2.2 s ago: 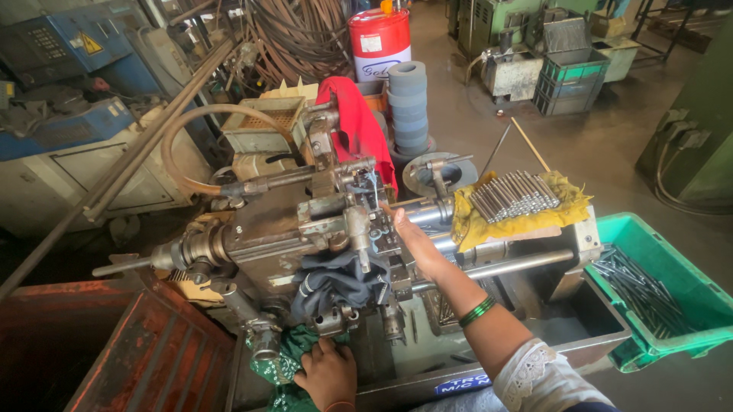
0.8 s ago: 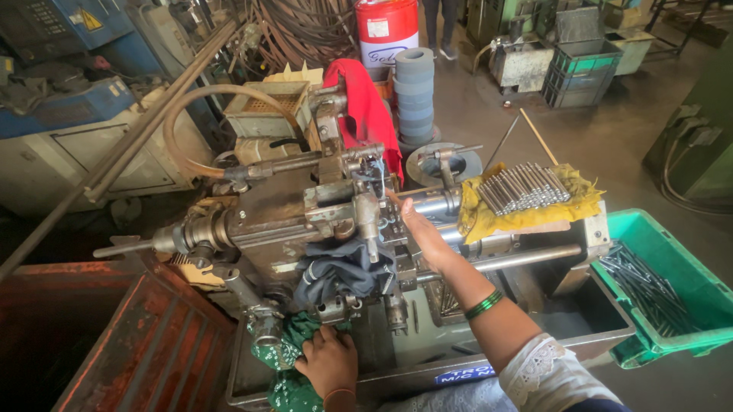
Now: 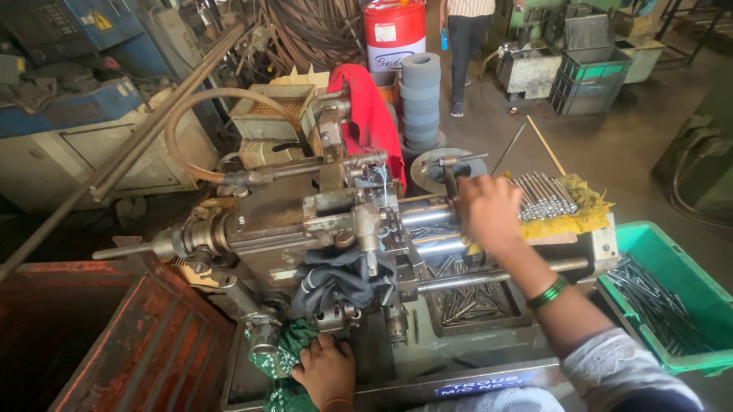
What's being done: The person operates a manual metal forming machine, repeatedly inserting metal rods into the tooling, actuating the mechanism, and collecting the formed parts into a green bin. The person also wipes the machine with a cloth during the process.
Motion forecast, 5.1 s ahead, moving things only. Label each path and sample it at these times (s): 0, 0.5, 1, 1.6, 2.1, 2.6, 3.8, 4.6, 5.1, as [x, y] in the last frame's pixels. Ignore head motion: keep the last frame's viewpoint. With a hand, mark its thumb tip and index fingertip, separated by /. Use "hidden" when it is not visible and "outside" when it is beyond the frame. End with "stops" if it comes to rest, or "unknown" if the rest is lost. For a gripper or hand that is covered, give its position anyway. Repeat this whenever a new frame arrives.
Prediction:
left hand: [340, 344]/[328, 346] [338, 344]/[327, 346] [342, 347]/[326, 343] [337, 346]/[322, 331] [337, 349]/[314, 321] [337, 344]/[319, 327] unknown
right hand: [463, 200]/[464, 177] [495, 191]/[500, 183] [494, 192]/[502, 181] [489, 196]/[495, 175] [501, 219]/[492, 202] [481, 327]/[474, 325] [482, 336]/[473, 336] stops

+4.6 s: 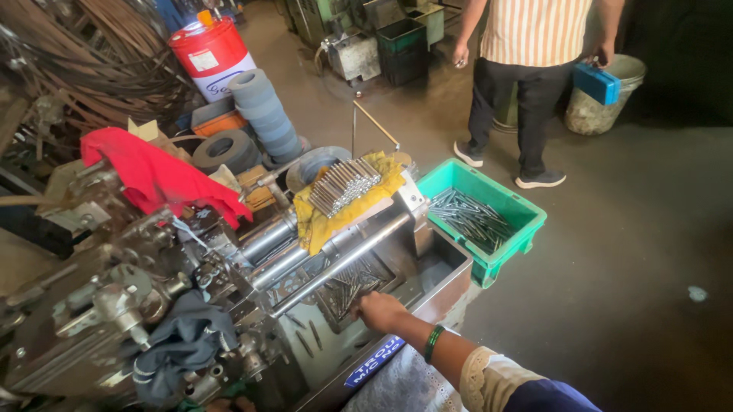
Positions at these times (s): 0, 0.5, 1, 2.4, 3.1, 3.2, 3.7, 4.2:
small steel rod: hidden hidden hidden [338, 308] [206, 246] [206, 246] [208, 247] [240, 228]
right hand: [364, 315]/[356, 319] [363, 316]/[356, 320] [360, 316]/[355, 320] [340, 301]/[342, 296] [207, 238]/[219, 245] [207, 238]/[221, 246] [213, 239]/[223, 243] [246, 207]/[241, 215]

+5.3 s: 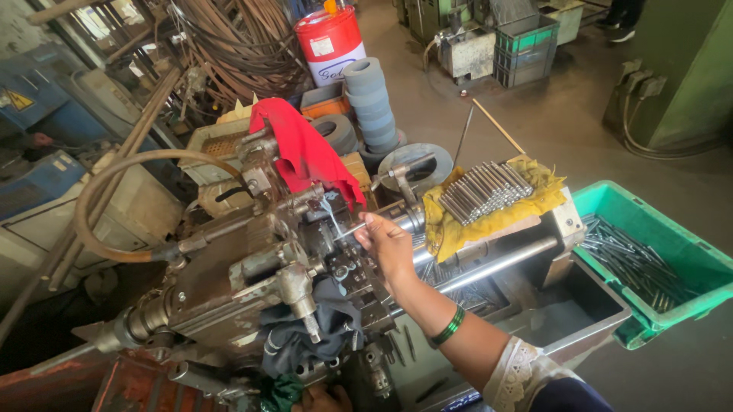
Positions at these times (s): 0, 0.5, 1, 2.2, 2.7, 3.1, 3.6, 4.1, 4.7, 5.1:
small steel rod: [349, 231] [339, 239] [336, 240] hidden hidden hidden hidden hidden hidden hidden
right hand: [370, 218]/[361, 216] [360, 232]/[343, 232] stops

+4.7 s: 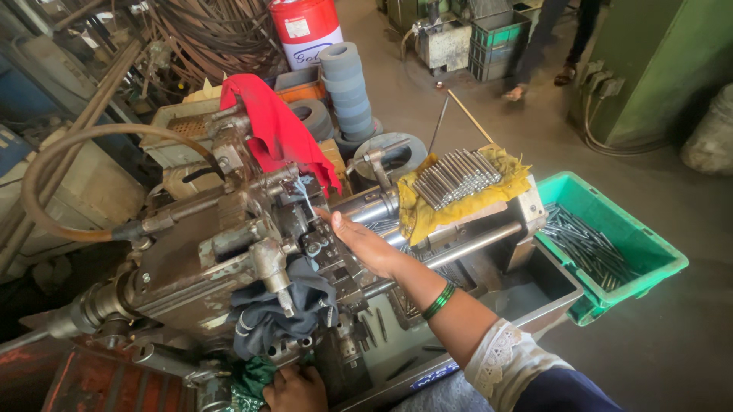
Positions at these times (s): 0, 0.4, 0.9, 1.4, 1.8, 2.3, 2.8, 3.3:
left hand: [302, 371]/[278, 355] [302, 370]/[279, 356] [304, 369]/[284, 365] [300, 369]/[291, 371] stops
right hand: [335, 216]/[315, 212] [335, 215]/[315, 211] [336, 219]/[323, 208] [432, 186]/[435, 172] [432, 221]/[419, 199] [416, 325]/[403, 306] [426, 335]/[400, 307] [425, 342]/[405, 311]

